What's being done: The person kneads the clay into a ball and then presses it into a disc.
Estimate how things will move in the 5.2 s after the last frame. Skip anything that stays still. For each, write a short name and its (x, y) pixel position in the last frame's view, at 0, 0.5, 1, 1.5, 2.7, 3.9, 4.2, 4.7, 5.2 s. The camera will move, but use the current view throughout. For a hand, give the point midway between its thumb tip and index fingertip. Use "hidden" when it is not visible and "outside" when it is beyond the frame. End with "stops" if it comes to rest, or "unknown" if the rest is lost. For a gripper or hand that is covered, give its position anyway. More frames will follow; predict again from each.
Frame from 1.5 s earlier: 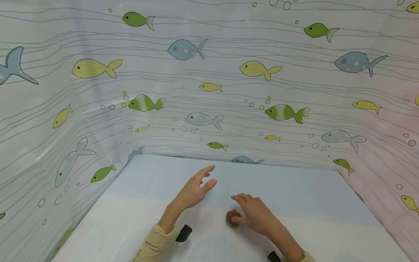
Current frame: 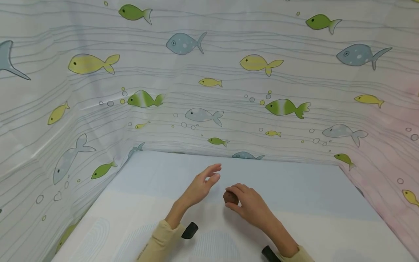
brown clay lump: (230, 198) (225, 188) (222, 189) (222, 187) (233, 194) (231, 190) (229, 190) (225, 189) (220, 189)
left hand: (216, 171) (223, 169) (227, 164) (227, 161) (231, 176) (225, 164) (222, 159) (218, 157) unknown
right hand: (223, 200) (217, 189) (214, 189) (218, 182) (237, 163) (232, 170) (226, 174) (222, 179) (220, 180)

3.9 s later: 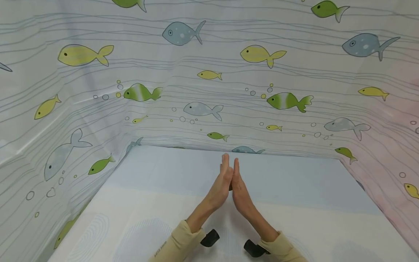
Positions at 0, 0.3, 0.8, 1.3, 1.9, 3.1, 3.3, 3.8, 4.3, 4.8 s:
brown clay lump: (231, 186) (229, 186) (224, 186) (220, 186) (221, 187) (236, 186) (237, 186) (232, 187) (228, 189) (224, 192)
left hand: (225, 161) (222, 155) (218, 153) unknown
right hand: (232, 166) (225, 170) (222, 175) (220, 177) (221, 178) (241, 155) (243, 155) (236, 160) (229, 167) (226, 171)

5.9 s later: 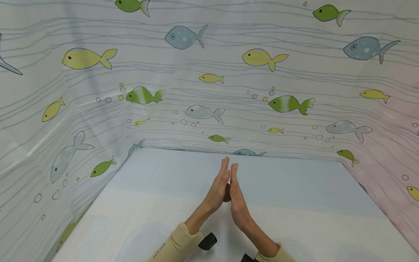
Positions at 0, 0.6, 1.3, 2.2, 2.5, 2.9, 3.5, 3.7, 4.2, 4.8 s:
left hand: (224, 164) (228, 170) (220, 163) (219, 157) unknown
right hand: (231, 173) (240, 166) (237, 170) (234, 176) (237, 172) (243, 163) (243, 163) (240, 165) (235, 171) (237, 168)

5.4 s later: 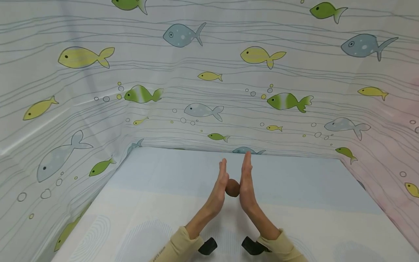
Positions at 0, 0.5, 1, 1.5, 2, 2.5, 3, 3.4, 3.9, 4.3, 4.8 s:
left hand: (222, 166) (227, 167) (225, 162) (221, 157) (216, 153) (220, 158) (226, 163) (224, 162) (221, 157) (219, 153) (217, 151)
right hand: (245, 158) (245, 159) (239, 163) (235, 167) (232, 172) (234, 169) (241, 158) (240, 157) (239, 162) (234, 169) (232, 172)

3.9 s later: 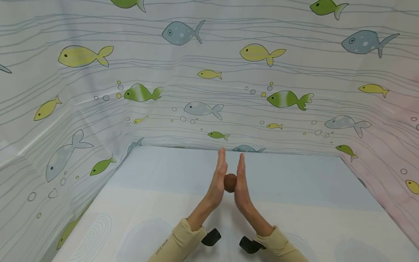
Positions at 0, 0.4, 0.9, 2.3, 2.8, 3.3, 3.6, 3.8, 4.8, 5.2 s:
left hand: (220, 156) (218, 151) (217, 149) (227, 165) (226, 163) (224, 158) (223, 154) unknown
right hand: (238, 160) (233, 167) (231, 171) (246, 158) (243, 160) (238, 163) (235, 168) (233, 169) (233, 169) (236, 164)

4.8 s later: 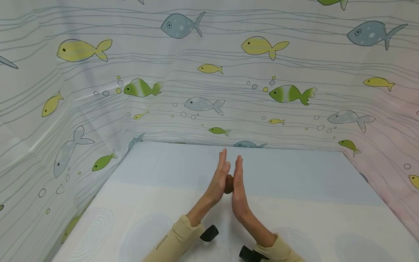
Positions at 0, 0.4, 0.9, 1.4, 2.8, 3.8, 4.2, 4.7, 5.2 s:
right hand: (235, 165) (237, 161) (241, 156) (238, 159) (236, 163) (244, 154) (241, 155) (238, 158) (234, 164)

